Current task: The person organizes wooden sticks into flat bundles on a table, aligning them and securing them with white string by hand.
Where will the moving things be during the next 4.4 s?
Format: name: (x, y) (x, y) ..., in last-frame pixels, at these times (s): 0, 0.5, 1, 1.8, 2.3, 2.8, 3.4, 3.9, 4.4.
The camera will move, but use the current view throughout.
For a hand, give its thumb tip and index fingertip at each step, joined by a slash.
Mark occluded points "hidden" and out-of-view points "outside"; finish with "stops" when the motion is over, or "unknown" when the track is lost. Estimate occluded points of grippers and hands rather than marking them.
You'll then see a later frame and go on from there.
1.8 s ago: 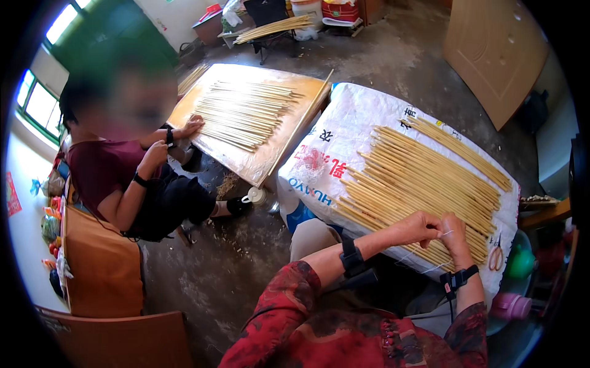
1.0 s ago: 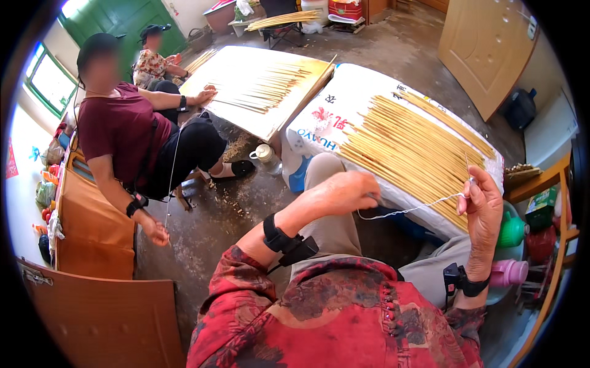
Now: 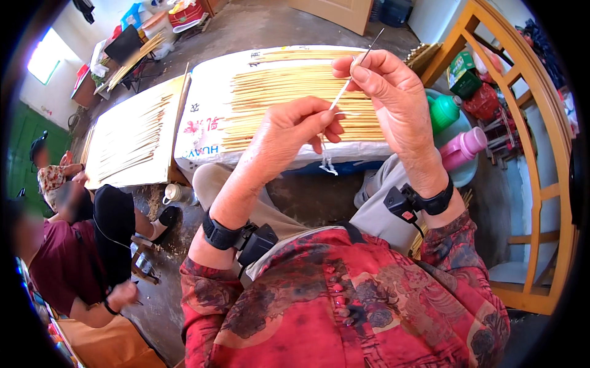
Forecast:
white string threaded on a needle: (338, 98) (366, 138) (390, 142) (339, 157) (345, 123) (341, 133) (316, 139) (324, 150) (322, 136)
left hand: (330, 111)/(340, 118) (274, 169)/(275, 175) (265, 164)/(266, 167) (344, 125)/(352, 109) (342, 131)/(347, 136) (302, 161)/(306, 166) (185, 194)/(186, 196) (185, 204)/(188, 206) (183, 189)/(183, 189)
right hand: (359, 71)/(354, 68) (475, 45)/(461, 33) (528, 72)/(524, 67) (360, 106)/(358, 102) (350, 115)/(349, 117) (414, 78)/(407, 72) (482, 93)/(477, 88) (492, 84)/(488, 76) (505, 91)/(502, 87)

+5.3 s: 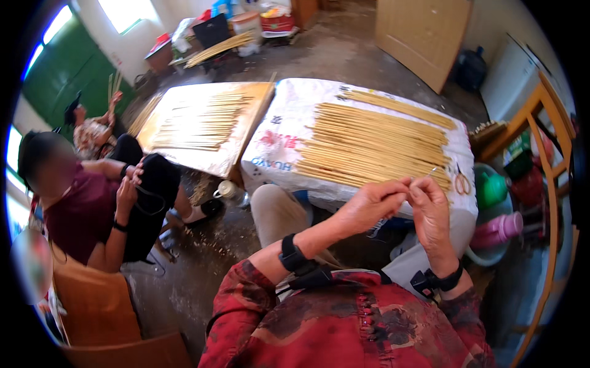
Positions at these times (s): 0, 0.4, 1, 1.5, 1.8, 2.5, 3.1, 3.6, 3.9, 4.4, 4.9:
white string threaded on a needle: (408, 195) (426, 185) (441, 209) (521, 199) (508, 204) (476, 232) (432, 224) (403, 213) (402, 218) (398, 226) (406, 206)
wide flat row of wooden sticks: (376, 147) (376, 147) (376, 147) (376, 147) (376, 147) (376, 147) (376, 147) (380, 153) (383, 161) stops
left hand: (402, 197)/(408, 197) (354, 194)/(356, 199) (323, 197)/(321, 197) (429, 193)/(434, 190) (436, 222)/(444, 224) (403, 244)/(403, 247) (349, 206)/(348, 201) (360, 169)/(359, 149) unknown
right hand: (416, 187)/(414, 187) (508, 167)/(503, 163) (548, 189)/(544, 180) unknown

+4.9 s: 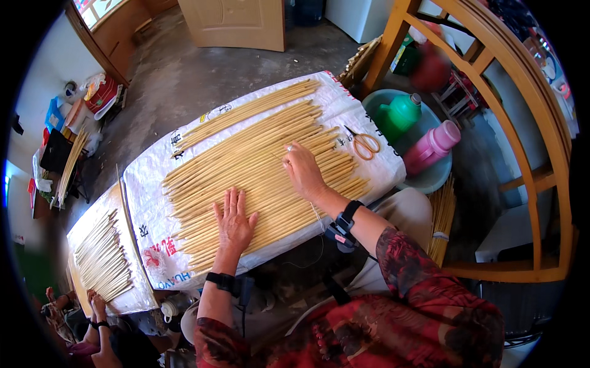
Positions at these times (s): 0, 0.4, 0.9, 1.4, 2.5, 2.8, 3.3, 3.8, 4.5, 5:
white string threaded on a needle: (319, 221) (322, 214) (325, 194) (276, 203) (232, 294) hidden hidden hidden hidden (255, 278)
scissors with copper handles: (363, 143) (363, 143) (363, 143) (363, 143) (363, 143) (358, 141) (380, 137) (542, 71) (512, 40) (423, 54)
left hand: (256, 214)/(241, 193) (261, 214)/(244, 192) (258, 207)/(245, 187) (262, 205)/(268, 196) (192, 285)/(198, 286) unknown
right hand: (288, 164)/(290, 161) (294, 160)/(295, 159) (302, 150)/(300, 144) (275, 186)/(273, 185) (384, 142)/(382, 137) (361, 148)/(363, 139) (381, 151)/(383, 145) (531, 77)/(530, 64) (510, 36)/(514, 43) (434, 59)/(430, 47)

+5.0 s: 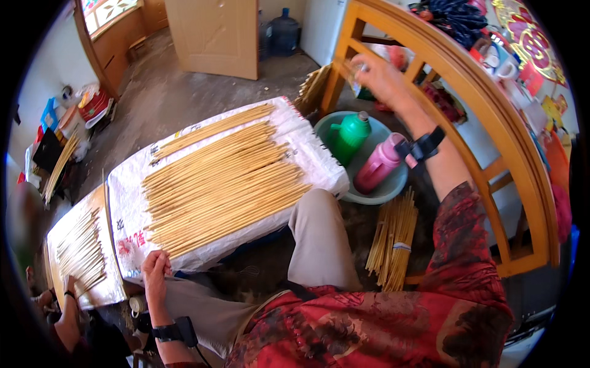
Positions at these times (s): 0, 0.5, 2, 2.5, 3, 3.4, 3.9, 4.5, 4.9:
white string threaded on a needle: (207, 269) (225, 276) (222, 237) (227, 267) (248, 235) (271, 229) (261, 246) (247, 200) (252, 230)
scissors with copper handles: (348, 71) (295, 135) (122, 220) stops
left hand: (164, 252)/(169, 255) (201, 254)/(205, 258) (221, 243)/(225, 246) (224, 258)/(229, 262) (210, 266)/(215, 269) (186, 273)/(190, 277) (254, 310)/(254, 307) (268, 327)/(277, 322) (256, 323)/(266, 320)
right hand: (363, 75)/(361, 65) (297, 137)/(296, 135) (230, 233)/(231, 232) (224, 252)/(225, 252) (309, 150)/(297, 149) (421, 104)/(409, 97) (278, 159)/(270, 157) (255, 158)/(251, 165) (263, 191)/(257, 192)

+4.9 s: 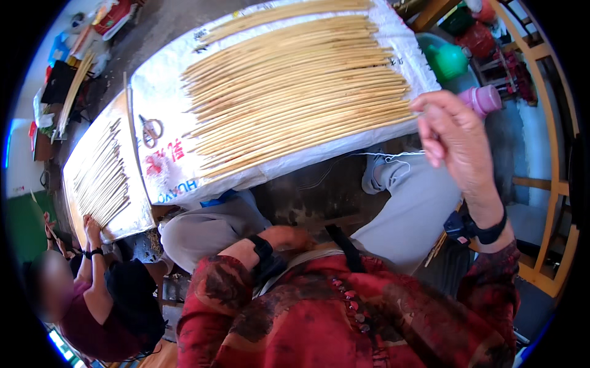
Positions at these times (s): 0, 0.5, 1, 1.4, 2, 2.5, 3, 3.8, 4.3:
white string threaded on a needle: (395, 158) (305, 187) (322, 150) (333, 142) (352, 131) (329, 173) (321, 174) (328, 165) (327, 168)
wide flat row of wooden sticks: (293, 90) (293, 90) (296, 88) (307, 83) (329, 78) (320, 85) stops
left hand: (309, 250)/(318, 246) (243, 170)/(241, 159) (269, 143)/(261, 113) unknown
right hand: (429, 110)/(410, 105) (310, 189)/(306, 189) (322, 101)/(324, 97) (338, 101)/(341, 97) (356, 97)/(360, 94) (334, 157)/(331, 157) (325, 160)/(326, 160) (328, 120)/(331, 117) (328, 119)/(330, 117)

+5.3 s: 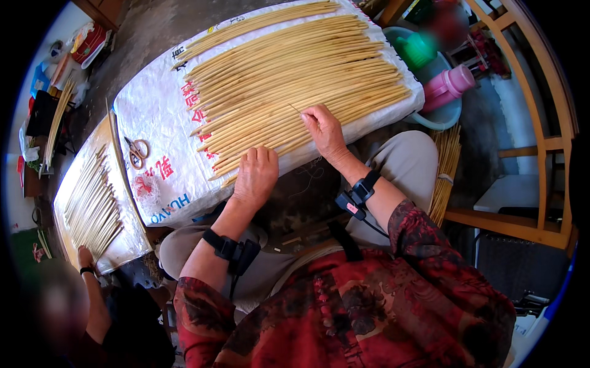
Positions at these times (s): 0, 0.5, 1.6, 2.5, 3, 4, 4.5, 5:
white string threaded on a needle: (313, 170) (314, 169) (314, 175) (315, 171) (302, 181) (298, 188) stops
right hand: (305, 117)/(306, 115) (304, 116)/(307, 114) (302, 117)/(305, 115) (303, 116)/(305, 115) (305, 180)/(305, 183) (293, 173)/(287, 158) (291, 171)/(291, 166) (291, 176)/(286, 161)

